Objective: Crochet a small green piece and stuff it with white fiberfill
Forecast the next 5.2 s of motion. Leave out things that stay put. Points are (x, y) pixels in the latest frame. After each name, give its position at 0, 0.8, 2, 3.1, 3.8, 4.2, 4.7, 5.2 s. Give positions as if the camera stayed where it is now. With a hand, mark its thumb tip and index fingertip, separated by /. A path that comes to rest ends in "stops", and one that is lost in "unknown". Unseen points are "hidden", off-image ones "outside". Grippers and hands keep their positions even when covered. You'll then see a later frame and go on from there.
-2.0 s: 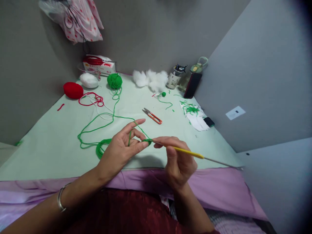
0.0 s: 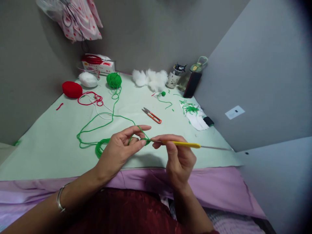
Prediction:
yellow-handled crochet hook: (185, 144) (186, 145) (181, 135) (186, 143) (178, 140) (178, 145) (172, 153) (177, 140)
left hand: (148, 138)/(150, 127) (147, 136)/(148, 124) (149, 139)/(152, 129) (149, 137)/(150, 125) (155, 145)/(155, 127) (153, 141)/(148, 119) (153, 137)/(150, 119) (156, 139)/(155, 127)
right hand: (167, 141)/(158, 139) (170, 140)/(161, 139) (171, 133)/(163, 135) (172, 140)/(165, 139) (167, 137)/(160, 138) (159, 142)/(153, 138) (158, 142)/(153, 137) (161, 136)/(155, 135)

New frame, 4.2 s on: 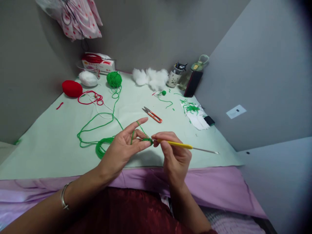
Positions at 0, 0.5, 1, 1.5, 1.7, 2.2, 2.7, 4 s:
yellow-handled crochet hook: (179, 144) (173, 152) (177, 139) (185, 134) (191, 135) (190, 143) (165, 162) (188, 139)
small green crochet piece: (148, 141) (150, 140) (152, 141) (166, 151) (169, 151) (158, 145) (148, 140) (145, 140)
left hand: (153, 140)/(149, 118) (153, 136)/(150, 118) (156, 138)/(155, 126) (118, 108)/(114, 111) (139, 114)/(137, 148) (154, 139)/(161, 131) (153, 137)/(150, 118) (149, 138)/(152, 122)
right hand: (159, 141)/(153, 137) (159, 141)/(153, 137) (161, 135)/(155, 134) (178, 133)/(169, 139) (180, 134)/(172, 139) (173, 137)/(166, 138) (155, 144)/(149, 135) (171, 136)/(161, 138)

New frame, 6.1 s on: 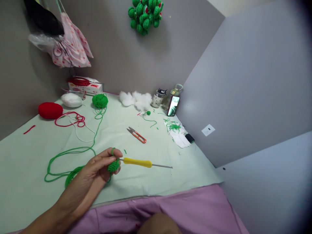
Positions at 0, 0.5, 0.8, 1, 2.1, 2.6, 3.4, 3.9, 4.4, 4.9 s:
yellow-handled crochet hook: (138, 162) (137, 159) (132, 155) (119, 147) (149, 172) (151, 160) (155, 171) (121, 205) (153, 166) (153, 172)
small green crochet piece: (113, 166) (112, 162) (106, 160) (92, 158) (119, 171) (117, 170) (118, 168) (113, 167) (116, 171) (113, 167)
left hand: (119, 156)/(119, 155) (116, 155)/(118, 153) (110, 153)/(110, 149) (96, 148)/(95, 144) (121, 169)/(125, 155) (121, 168)/(124, 154) (118, 167)/(125, 157) (119, 164)/(120, 145) (119, 168)/(124, 147) (120, 163)/(126, 149)

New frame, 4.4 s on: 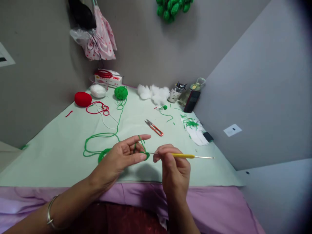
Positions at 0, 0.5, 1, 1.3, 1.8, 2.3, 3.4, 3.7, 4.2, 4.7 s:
yellow-handled crochet hook: (181, 155) (181, 161) (177, 151) (176, 153) (177, 153) (183, 159) (172, 178) (177, 158) (178, 159) (176, 154)
left hand: (149, 153)/(150, 136) (149, 149)/(152, 138) (149, 150)/(151, 139) (149, 151)/(150, 136) (151, 154)/(153, 141) (148, 153)/(151, 142) (149, 150)/(150, 138) (150, 151)/(151, 136) stops
right hand: (165, 152)/(158, 155) (161, 153)/(154, 150) (165, 148)/(159, 150) (162, 149)/(155, 151) (163, 149)/(156, 151) (166, 154)/(157, 155) (156, 161)/(149, 156) (160, 152)/(153, 152) (160, 152)/(153, 151) (162, 149)/(156, 150)

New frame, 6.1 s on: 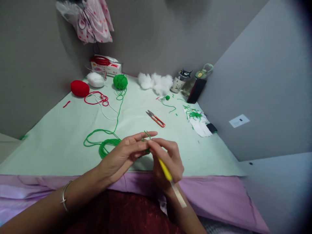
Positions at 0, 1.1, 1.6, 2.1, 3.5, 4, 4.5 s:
yellow-handled crochet hook: (165, 170) (157, 179) (185, 148) (178, 151) (178, 148) (181, 140) (158, 180)
left hand: (153, 140)/(156, 131) (152, 145)/(150, 126) (150, 143)/(152, 128) (152, 144)/(153, 129) (157, 151)/(160, 134) (148, 147)/(153, 133) (152, 145)/(153, 130)
right hand: (154, 150)/(150, 142) (152, 154)/(144, 148) (167, 142)/(159, 144) (159, 144)/(153, 142) (160, 143)/(154, 143) (171, 138)/(162, 142) (150, 154)/(143, 151)

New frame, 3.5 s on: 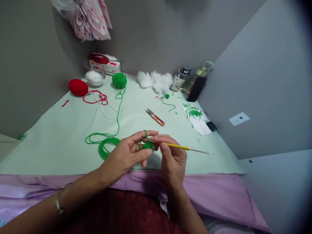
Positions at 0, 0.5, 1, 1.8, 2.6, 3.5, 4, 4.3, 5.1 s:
yellow-handled crochet hook: (177, 146) (181, 138) (158, 179) (184, 146) (177, 145) (155, 178) (180, 148) (187, 152) (180, 160)
small green crochet piece: (149, 147) (146, 147) (147, 146) (146, 142) (151, 149) (148, 144) (150, 143) (145, 140) (146, 144)
left hand: (157, 149)/(160, 132) (148, 146)/(153, 131) (151, 143)/(152, 129) (149, 139)/(153, 129) (154, 149)/(158, 130) (152, 145)/(151, 126) (154, 145)/(155, 129) (149, 137)/(154, 132) (150, 146)/(152, 129)
right hand: (160, 142)/(154, 141) (171, 136)/(162, 141) (150, 153)/(143, 149) (167, 141)/(161, 140) (161, 140)/(155, 142) (150, 154)/(143, 150) (160, 143)/(153, 141) (165, 145)/(160, 141) (157, 151)/(150, 145)

